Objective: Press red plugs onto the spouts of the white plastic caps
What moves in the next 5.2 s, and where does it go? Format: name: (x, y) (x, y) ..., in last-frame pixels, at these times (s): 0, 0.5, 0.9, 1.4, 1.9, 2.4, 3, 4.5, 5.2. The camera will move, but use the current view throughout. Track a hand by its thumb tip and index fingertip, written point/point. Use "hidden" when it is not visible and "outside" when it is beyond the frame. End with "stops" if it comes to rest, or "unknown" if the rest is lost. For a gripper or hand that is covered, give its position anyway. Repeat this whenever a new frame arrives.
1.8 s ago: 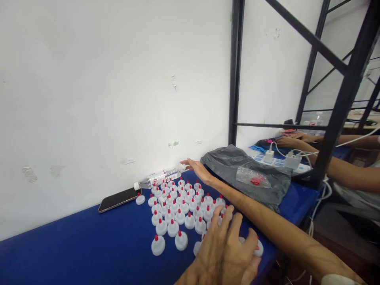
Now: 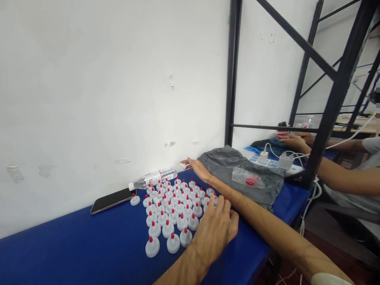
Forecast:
white plastic spout cap: (180, 167) (186, 162) (182, 163) outside (99, 266) (103, 248) (101, 258) outside outside
white plastic spout cap: hidden hidden hidden hidden hidden hidden hidden (131, 225) (115, 257)
small red plug: hidden hidden hidden outside hidden hidden hidden (65, 254) (65, 254)
left hand: (231, 217)/(231, 213) (134, 195)/(138, 188) (132, 200)/(138, 195) (80, 225)/(87, 233) (107, 252)/(96, 276) unknown
right hand: (188, 157)/(181, 164) (191, 154)/(184, 161) (186, 158)/(184, 158) outside outside/(109, 251) (92, 267)/(112, 238) (95, 273)/(102, 250) (137, 220)/(135, 221) outside/(105, 254)

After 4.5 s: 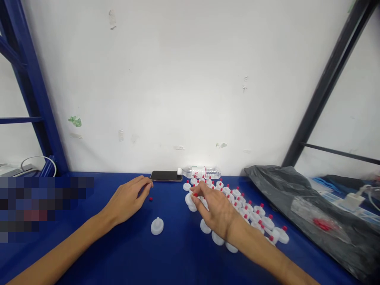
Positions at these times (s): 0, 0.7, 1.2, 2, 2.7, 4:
white plastic spout cap: (191, 201) (182, 220) (192, 201) (177, 232) stops
white plastic spout cap: hidden hidden hidden (192, 207) (186, 214) (200, 194)
small red plug: (195, 194) hidden hidden (142, 199) hidden (150, 201)
small red plug: hidden hidden hidden (192, 200) (177, 210) hidden
left hand: (151, 185)/(153, 190) (178, 217)/(170, 231) unknown
right hand: (194, 200)/(192, 199) (171, 235)/(174, 213) (187, 201)/(187, 199) (194, 203)/(193, 201) (176, 227)/(179, 199) (198, 189)/(195, 187)

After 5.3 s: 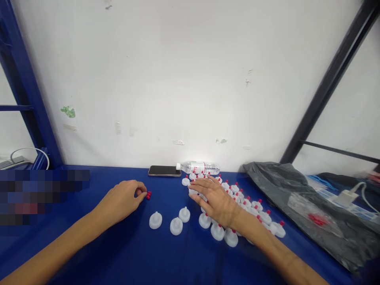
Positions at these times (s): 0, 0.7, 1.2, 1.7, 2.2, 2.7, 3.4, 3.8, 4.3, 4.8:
white plastic spout cap: (194, 192) (184, 211) (180, 213) (188, 203) (194, 196) (191, 203) stops
white plastic spout cap: hidden hidden hidden hidden hidden (192, 186) (190, 183) (166, 192) (164, 188) (181, 177)
small red plug: (140, 192) hidden hidden (148, 198) stops
small red plug: hidden (175, 208) hidden hidden hidden (140, 192) (145, 194) stops
left hand: (146, 191)/(149, 195) (176, 214)/(176, 216) (173, 206)/(167, 223) (149, 174)/(139, 188) (145, 188)/(147, 187) (144, 193)/(146, 194) (144, 182)/(148, 185) (162, 193)/(161, 197) (163, 177)/(152, 195) unknown
right hand: (193, 195)/(188, 189) (178, 223)/(174, 189) (175, 224)/(176, 204) (199, 186)/(195, 179) (192, 194)/(192, 192) (195, 190)/(192, 189) (185, 183)/(183, 181) (164, 201)/(154, 170) (164, 192)/(153, 173) (180, 179)/(177, 174)

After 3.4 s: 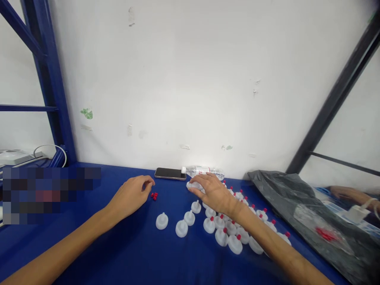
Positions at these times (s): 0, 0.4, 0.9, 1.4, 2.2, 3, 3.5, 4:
white plastic spout cap: (196, 187) (175, 194) (173, 190) (187, 181) (180, 205) stops
white plastic spout cap: (189, 185) hidden hidden hidden hidden (178, 193) (176, 186) (194, 178)
small red plug: hidden (167, 193) hidden hidden (148, 190) hidden hidden (153, 191)
small red plug: hidden hidden hidden hidden hidden (169, 193) (153, 189) (141, 186)
left hand: (153, 183)/(155, 187) (171, 195)/(168, 198) (172, 179)/(161, 196) unknown
right hand: (191, 187)/(189, 184) (172, 203)/(164, 172) (172, 194)/(163, 175) (187, 182)/(184, 178) (186, 186)/(185, 188) (176, 201)/(165, 179) (185, 187)/(170, 173) (190, 180)/(188, 180)

